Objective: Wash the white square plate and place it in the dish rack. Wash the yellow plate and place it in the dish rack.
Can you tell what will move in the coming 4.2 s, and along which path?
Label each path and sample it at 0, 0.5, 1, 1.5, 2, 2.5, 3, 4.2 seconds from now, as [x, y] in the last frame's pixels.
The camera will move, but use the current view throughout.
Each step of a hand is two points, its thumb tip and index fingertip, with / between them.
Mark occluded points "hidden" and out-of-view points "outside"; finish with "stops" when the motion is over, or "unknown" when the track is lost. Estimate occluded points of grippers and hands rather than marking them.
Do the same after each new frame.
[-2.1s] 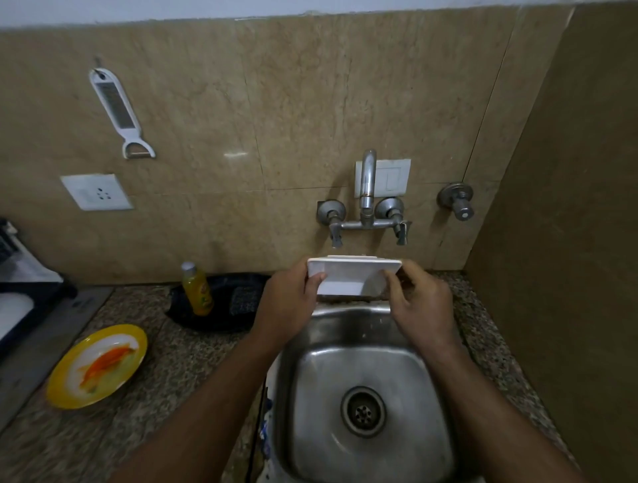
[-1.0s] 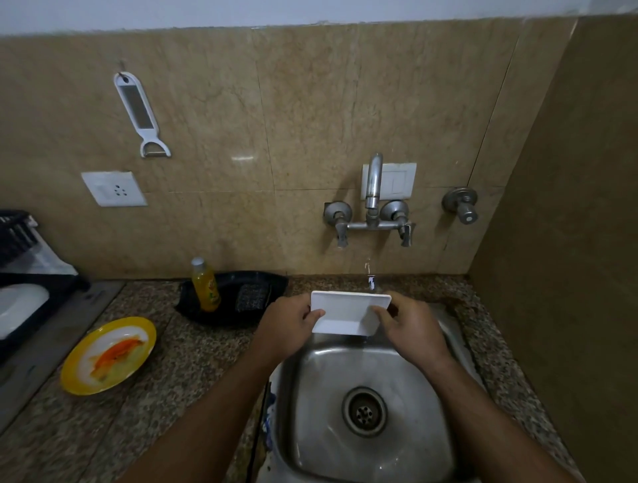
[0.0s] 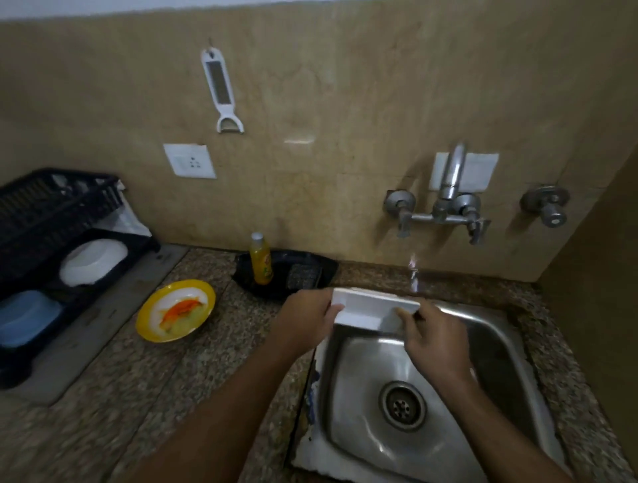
white square plate: [373, 310] [195, 296] [51, 195] [35, 190] [54, 197] [45, 194] stops
yellow-rimmed cartoon plate: [176, 311] [176, 311] [176, 311] [176, 311] [176, 311] [176, 311] [176, 311] [259, 313]
left hand: [338, 302]/[329, 306] [156, 293]/[145, 303] outside outside outside outside outside [221, 317]/[223, 311]
right hand: [398, 311]/[409, 325] [185, 286]/[184, 279] [49, 195]/[38, 181] [45, 181]/[26, 177] [53, 198]/[33, 175] [25, 205]/[21, 187] [73, 231]/[72, 228] [285, 318]/[284, 308]

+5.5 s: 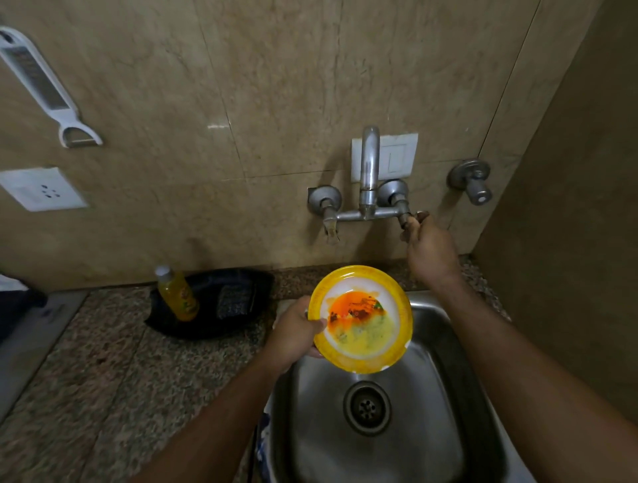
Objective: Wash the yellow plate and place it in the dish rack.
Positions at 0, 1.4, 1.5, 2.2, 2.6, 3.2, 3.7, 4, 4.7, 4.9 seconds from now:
yellow-rimmed cartoon plate: [360, 319] [375, 300] [371, 302] [352, 301] [369, 310] [370, 315] [360, 302] [362, 303] [368, 320] [374, 322]
left hand: [326, 318]/[328, 304] [349, 282]/[356, 277] [342, 283]/[351, 280] [335, 269]/[343, 271] [346, 262]/[357, 279] [352, 267]/[358, 283] [341, 259]/[350, 266] [344, 259]/[354, 269] [345, 281]/[352, 288] [348, 280]/[358, 293]
right hand: [412, 218]/[410, 228] [414, 291]/[410, 292] [410, 293]/[407, 291] [388, 304]/[388, 293] [355, 314]/[363, 288] [348, 321]/[347, 290] [346, 340]/[341, 302] [377, 351]/[354, 321] [401, 318]/[415, 290] [354, 320]/[361, 296]

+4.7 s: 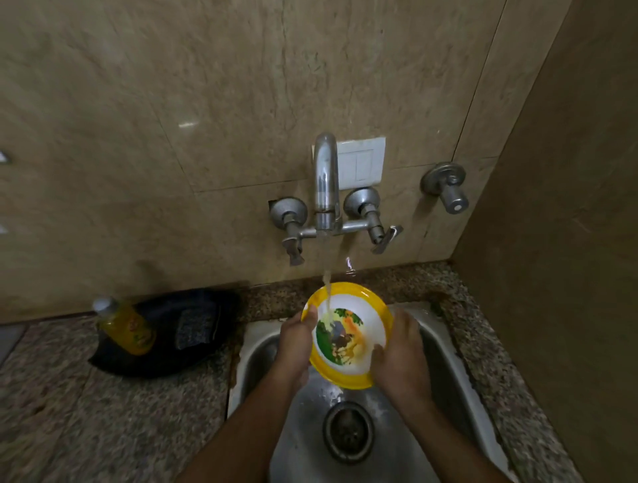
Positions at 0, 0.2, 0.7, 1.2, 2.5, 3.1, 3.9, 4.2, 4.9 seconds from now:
yellow-rimmed cartoon plate: [347, 335] [353, 337] [352, 340] [346, 335] [356, 332] [355, 322] [341, 323] [343, 323] [352, 312]
left hand: [315, 303]/[323, 309] [318, 301]/[329, 315] [320, 298]/[322, 325] [319, 295]/[323, 314] [341, 285]/[338, 305] [320, 289]/[333, 289] [318, 282]/[331, 282] [319, 280]/[331, 280] [320, 284]/[333, 292]
right hand: [377, 341]/[392, 308] [324, 352]/[334, 318] [321, 358]/[328, 313] [316, 353]/[318, 311] [327, 390]/[331, 314] [306, 370]/[321, 308] [322, 399]/[310, 328] [347, 391]/[316, 327] [313, 376]/[318, 303]

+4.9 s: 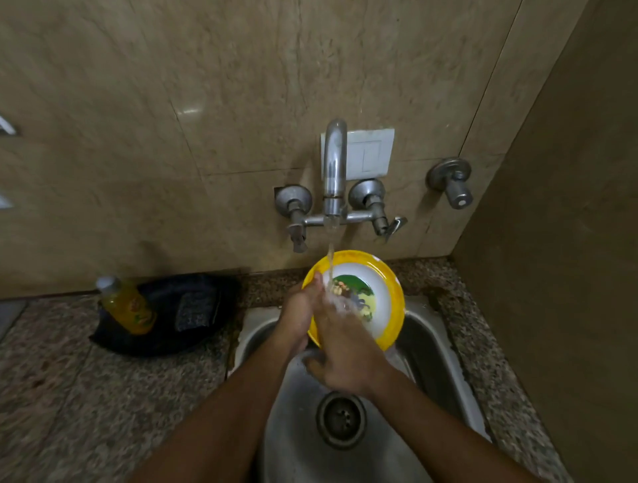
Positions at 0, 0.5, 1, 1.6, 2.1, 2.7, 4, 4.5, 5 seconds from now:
yellow-rimmed cartoon plate: [352, 302] [345, 297] [338, 301] [327, 306] [329, 313] [339, 334] [314, 360] [300, 319] [296, 316]
left hand: [322, 272]/[334, 281] [317, 273]/[330, 275] [315, 272]/[322, 282] [307, 274]/[310, 293] [312, 279]/[309, 300] [319, 299]/[320, 317] [312, 301]/[314, 316] [265, 281]/[273, 285] [263, 276]/[271, 292]
right hand: [311, 361]/[319, 290] [325, 367]/[315, 303] [331, 383]/[312, 323] [343, 375]/[327, 327] [313, 373]/[322, 331] [340, 344]/[334, 318] [315, 317]/[322, 316] [328, 332]/[327, 314] [326, 326]/[323, 313]

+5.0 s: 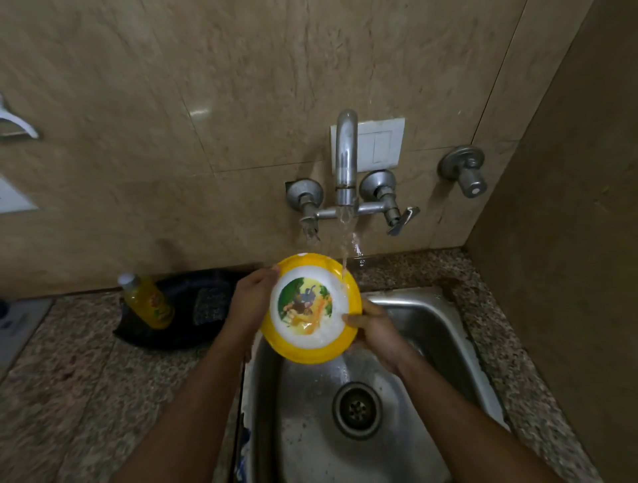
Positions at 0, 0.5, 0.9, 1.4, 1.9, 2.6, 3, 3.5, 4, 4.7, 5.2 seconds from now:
yellow-rimmed cartoon plate: [310, 308] [377, 288] [381, 283] [337, 308] [338, 306] [344, 311] [348, 297] [331, 271] [325, 293] [325, 304] [349, 306]
left hand: [277, 269]/[286, 285] [332, 269]/[347, 265] [333, 282]/[334, 281] [311, 280]/[319, 291] [319, 263]/[326, 278] [331, 267]/[348, 281] [311, 280]/[330, 287] [297, 286]/[306, 275] [289, 306]/[302, 292] [280, 306]/[297, 296] [302, 298]/[317, 303]
right hand: [341, 317]/[337, 304] [405, 300]/[404, 275] [403, 301]/[405, 274] [354, 337]/[360, 294] [338, 271]/[338, 261] [348, 278]/[345, 257] [337, 327]/[320, 298] [356, 285]/[347, 275] [353, 297]/[349, 283] [357, 334]/[349, 308] [377, 346]/[364, 314]

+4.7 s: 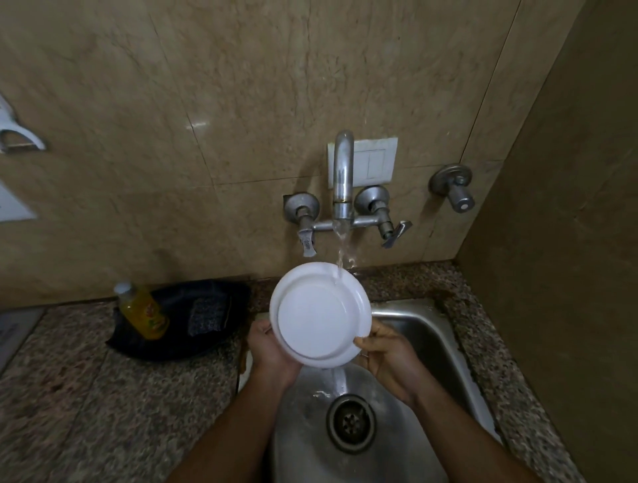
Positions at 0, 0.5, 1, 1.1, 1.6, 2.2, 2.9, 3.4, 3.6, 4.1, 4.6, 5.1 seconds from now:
yellow-rimmed cartoon plate: [320, 315] [344, 317] [351, 307] [345, 301] [329, 316] [332, 320] [329, 319] [358, 315] [364, 331] [347, 347] [331, 333] [375, 316]
left hand: [276, 317]/[293, 306] [298, 308]/[312, 313] [319, 286]/[332, 285] [312, 284]/[326, 286] [286, 285]/[293, 303] [292, 287]/[304, 302] [286, 281]/[298, 300] [334, 289]/[346, 300] [338, 333]/[344, 327] [310, 322]/[315, 317] [297, 309]/[299, 307] [340, 314]/[346, 297]
right hand: [351, 344]/[344, 319] [372, 356]/[359, 324] [383, 316]/[375, 308] [379, 300]/[375, 288] [323, 308]/[328, 271] [325, 311]/[326, 278] [369, 302]/[353, 299] [404, 288]/[377, 308] [393, 303]/[372, 310] [377, 339]/[365, 330] [366, 312]/[357, 309] [410, 301]/[401, 298]

